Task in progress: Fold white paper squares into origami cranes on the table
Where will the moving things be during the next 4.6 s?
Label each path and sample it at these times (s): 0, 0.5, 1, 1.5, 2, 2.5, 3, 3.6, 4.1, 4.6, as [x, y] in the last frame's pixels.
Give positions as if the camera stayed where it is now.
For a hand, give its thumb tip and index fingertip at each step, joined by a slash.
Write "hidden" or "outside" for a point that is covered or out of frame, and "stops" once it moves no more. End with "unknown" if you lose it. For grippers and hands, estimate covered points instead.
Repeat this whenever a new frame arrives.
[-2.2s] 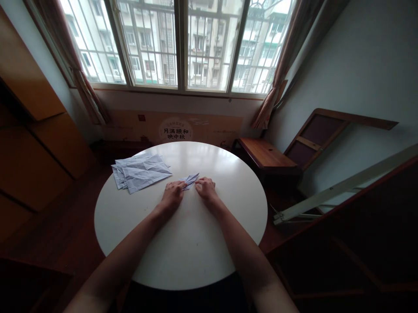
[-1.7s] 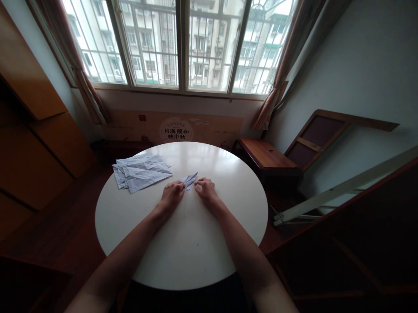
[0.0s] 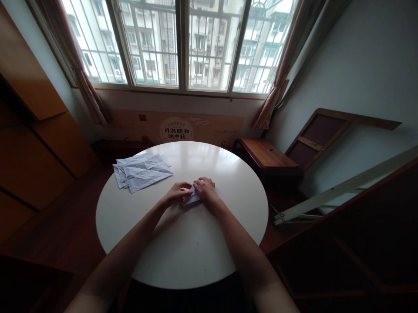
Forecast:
white origami paper crane: [194, 195] [197, 189] [189, 185] [188, 185] [190, 186] [189, 183] [189, 188] [188, 185] [190, 187] [191, 188]
left hand: [193, 192]/[193, 187] [196, 198]/[200, 195] [189, 193]/[190, 191] [187, 189]/[189, 187] [186, 190]/[190, 191] [189, 189]/[193, 189] [186, 187]/[188, 187] [182, 189]/[190, 187] [191, 194]/[190, 195] [189, 190]/[191, 189]
right hand: [194, 185]/[193, 184] [202, 182]/[199, 178] [194, 191]/[189, 187] [191, 189]/[190, 189] [196, 187]/[191, 186] [195, 188]/[193, 189] [194, 189]/[190, 190] [191, 193]/[187, 190] [190, 193]/[188, 191] [193, 188]/[190, 188]

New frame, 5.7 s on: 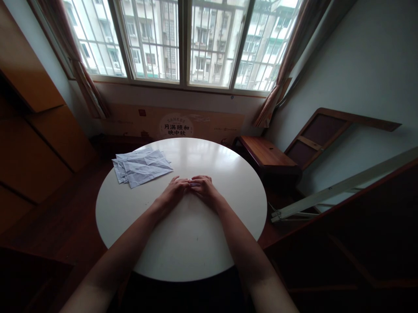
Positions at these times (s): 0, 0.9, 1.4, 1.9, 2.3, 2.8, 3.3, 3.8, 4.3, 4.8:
white origami paper crane: [190, 183] [190, 181] [193, 171] [190, 169] [189, 170] [184, 171] [181, 170] [181, 169] [183, 167] [188, 175]
left hand: [189, 188]/[193, 190] [186, 182]/[190, 182] [186, 179]/[187, 175] [191, 179]/[190, 180] [188, 176]/[184, 175] stops
right hand: [190, 188]/[189, 184] [192, 188]/[194, 183] [193, 181]/[197, 178] [192, 177]/[192, 168] [193, 175]/[190, 166] [191, 175]/[186, 173] [187, 179]/[184, 176] [187, 179]/[185, 176] [188, 177]/[187, 175] [192, 174]/[190, 176]

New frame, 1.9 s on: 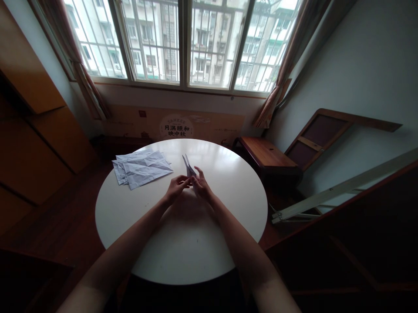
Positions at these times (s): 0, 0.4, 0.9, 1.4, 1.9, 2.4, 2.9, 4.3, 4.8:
white origami paper crane: [190, 170] [189, 171] [184, 172] [181, 171] [181, 170] [183, 168] [188, 176] [188, 181] [192, 179]
left hand: [191, 180]/[190, 181] [188, 177]/[184, 176] [189, 178]/[187, 178] [188, 178]/[184, 177] [188, 179]/[185, 177] [187, 177]/[187, 176] [187, 178]/[185, 177] [187, 178]/[187, 176] [189, 182]/[190, 176]
right hand: [192, 178]/[192, 169] [193, 175]/[190, 167] [191, 176]/[186, 174] [187, 180]/[184, 176] [187, 180]/[185, 177] [188, 178]/[187, 176] [192, 175]/[190, 177] [191, 178]/[191, 176] [195, 176]/[193, 175]

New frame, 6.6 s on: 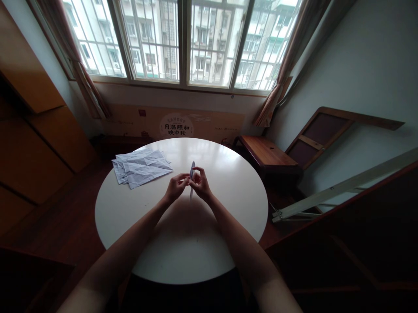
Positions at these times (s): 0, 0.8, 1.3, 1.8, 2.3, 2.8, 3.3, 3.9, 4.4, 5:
white origami paper crane: [192, 177] [182, 178] [188, 169] [188, 170] [189, 172] [191, 171] [191, 170] [188, 170] [187, 173] [188, 174]
left hand: [191, 178]/[191, 176] [180, 173]/[182, 170] [184, 177]/[187, 171] [188, 176]/[182, 165] [188, 176]/[187, 176] [188, 177]/[190, 174] [188, 177]/[190, 174] [186, 175]/[186, 173] [186, 177]/[183, 171] [187, 179]/[185, 173]

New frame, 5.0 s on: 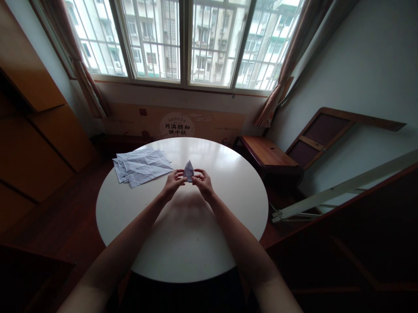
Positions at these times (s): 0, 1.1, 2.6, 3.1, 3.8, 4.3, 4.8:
left hand: [188, 178]/[185, 172] [186, 176]/[188, 176] [190, 179]/[183, 162] [189, 177]/[183, 168] [188, 176]/[185, 168] [189, 178]/[186, 168] [190, 178]/[188, 176]

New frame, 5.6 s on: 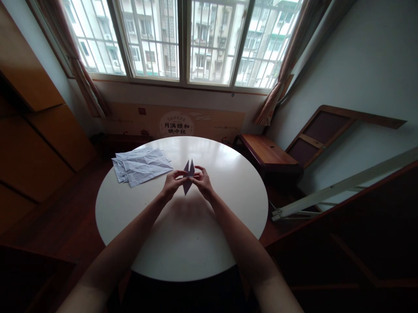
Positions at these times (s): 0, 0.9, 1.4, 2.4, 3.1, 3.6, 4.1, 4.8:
white origami paper crane: [189, 177] [184, 182] [183, 188] [183, 188] [183, 188] [183, 189] [181, 184] [187, 177]
left hand: [190, 179]/[186, 175] [187, 174]/[186, 175] [190, 179]/[190, 180] [190, 179]/[190, 181] [189, 176]/[188, 179] [190, 176]/[188, 178] [184, 171]/[184, 173] [189, 175]/[189, 169]
right hand: [189, 178]/[193, 168] [185, 182]/[187, 181] [192, 175]/[190, 173] [190, 179]/[191, 179] [189, 177]/[188, 176] [191, 177]/[193, 173] [188, 178]/[187, 176] [194, 175]/[191, 172]

